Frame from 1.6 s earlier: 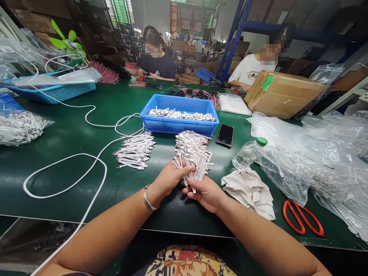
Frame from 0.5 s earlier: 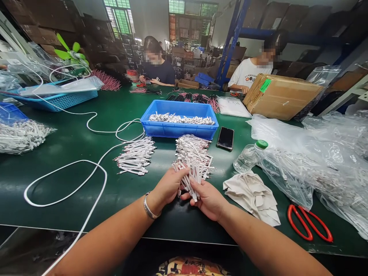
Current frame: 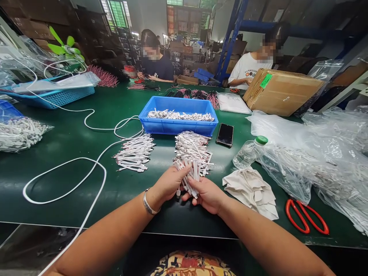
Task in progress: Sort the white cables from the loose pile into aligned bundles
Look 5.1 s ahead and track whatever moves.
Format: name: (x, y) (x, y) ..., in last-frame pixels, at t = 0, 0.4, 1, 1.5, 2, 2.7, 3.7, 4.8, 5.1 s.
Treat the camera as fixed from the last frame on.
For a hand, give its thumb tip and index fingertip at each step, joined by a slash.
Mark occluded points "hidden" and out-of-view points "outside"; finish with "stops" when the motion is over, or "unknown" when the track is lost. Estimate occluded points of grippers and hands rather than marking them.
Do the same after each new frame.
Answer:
bundle of short white cables: (187, 177) (187, 179) (187, 182) (183, 175) (179, 169) (180, 169) (182, 170) (180, 172) (180, 173)
left hand: (193, 166)/(195, 170) (194, 168)/(200, 169) (196, 173)/(201, 172) (190, 164)/(192, 164) (183, 158)/(185, 153) (183, 158)/(184, 153) (183, 159)/(186, 154) (180, 159)/(182, 154) (180, 160)/(182, 155)
right hand: (187, 177)/(181, 183) (186, 178)/(180, 190) (183, 183)/(178, 193) (184, 187)/(183, 185) (193, 173)/(193, 179) (191, 175)/(193, 178) (188, 181)/(187, 179) (186, 180)/(187, 183) (192, 174)/(192, 177)

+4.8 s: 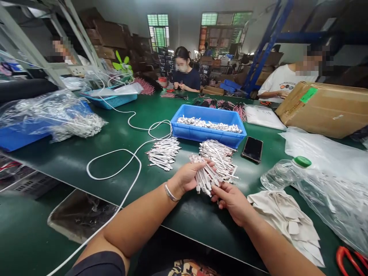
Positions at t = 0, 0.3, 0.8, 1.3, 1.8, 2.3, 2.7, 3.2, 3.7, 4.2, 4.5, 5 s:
bundle of short white cables: (205, 176) (205, 177) (207, 175) (207, 173) (206, 173) (207, 172) (208, 172) (208, 172) (209, 173) (208, 172) (213, 183) (214, 184)
left hand: (207, 164)/(209, 159) (206, 164)/(209, 160) (210, 164)/(213, 160) (208, 162)/(212, 158) (208, 160)/(211, 156) (208, 159)/(213, 157) (208, 159)/(213, 156) (208, 160)/(213, 156) (211, 161)/(216, 157) (208, 162)/(213, 157) (216, 174)/(223, 169) (219, 174)/(226, 173)
right hand: (212, 185)/(211, 188) (218, 180)/(217, 184) (215, 182)/(212, 182) (218, 179)/(216, 180) (213, 184)/(214, 187) (216, 182)/(215, 188) (217, 181)/(213, 186) (219, 178)/(214, 183) (217, 179)/(211, 180) (225, 185)/(219, 189) (224, 178)/(217, 170) (223, 180)/(216, 173)

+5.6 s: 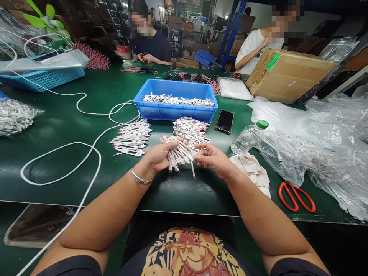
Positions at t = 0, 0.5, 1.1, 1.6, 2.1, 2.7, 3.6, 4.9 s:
left hand: (179, 143)/(185, 139) (175, 138)/(179, 134) (179, 140)/(183, 134) (178, 139)/(182, 134) (180, 140)/(184, 133) (176, 138)/(181, 130) stops
right hand: (195, 157)/(195, 148) (187, 159)/(185, 164) (183, 162)/(180, 164) (187, 160)/(185, 166) (183, 161)/(181, 164) (182, 166)/(179, 173) (184, 160)/(182, 171) (183, 162)/(184, 168)

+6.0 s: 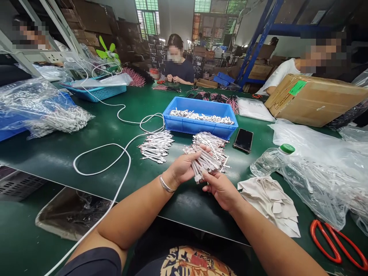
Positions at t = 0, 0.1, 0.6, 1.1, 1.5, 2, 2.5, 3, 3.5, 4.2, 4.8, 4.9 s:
bundle of short white cables: (202, 162) (204, 164) (205, 166) (204, 165) (204, 165) (201, 169) (200, 165) stops
left hand: (201, 153)/(205, 147) (203, 155)/(206, 148) (207, 157)/(212, 153) (203, 156)/(207, 152) (201, 155)/(204, 151) (205, 160)/(208, 156) (200, 155)/(203, 153) stops
right hand: (203, 174)/(200, 169) (205, 172)/(202, 166) (205, 174)/(204, 166) (203, 176)/(202, 169) (208, 171)/(210, 163) (204, 174)/(201, 160) (222, 163)/(218, 157) (211, 170)/(211, 173) (212, 168)/(211, 175) (216, 165)/(215, 172) (213, 166)/(211, 172) (209, 171)/(208, 173)

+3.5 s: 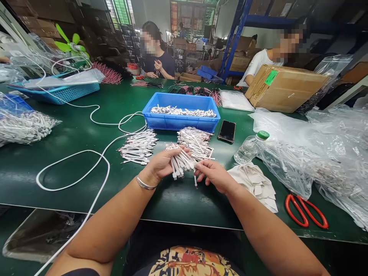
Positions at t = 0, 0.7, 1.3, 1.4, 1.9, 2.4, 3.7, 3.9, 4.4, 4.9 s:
right hand: (195, 164)/(196, 170) (200, 160)/(199, 167) (197, 161)/(196, 168) (193, 167)/(192, 169) (194, 166)/(194, 169) (195, 164)/(196, 168) (192, 168)/(190, 168) (192, 167)/(190, 168) (189, 170)/(188, 167) (189, 170)/(188, 170)

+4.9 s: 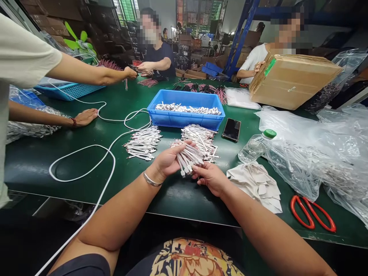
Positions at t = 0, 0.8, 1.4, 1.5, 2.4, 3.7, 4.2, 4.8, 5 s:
right hand: (192, 167)/(191, 167) (188, 169)/(186, 173) (186, 174)/(188, 175) (189, 172)/(191, 168) (191, 171)/(189, 170) (188, 181)/(185, 180) (191, 170)/(188, 175) (190, 174)/(187, 171) (189, 175)/(187, 169)

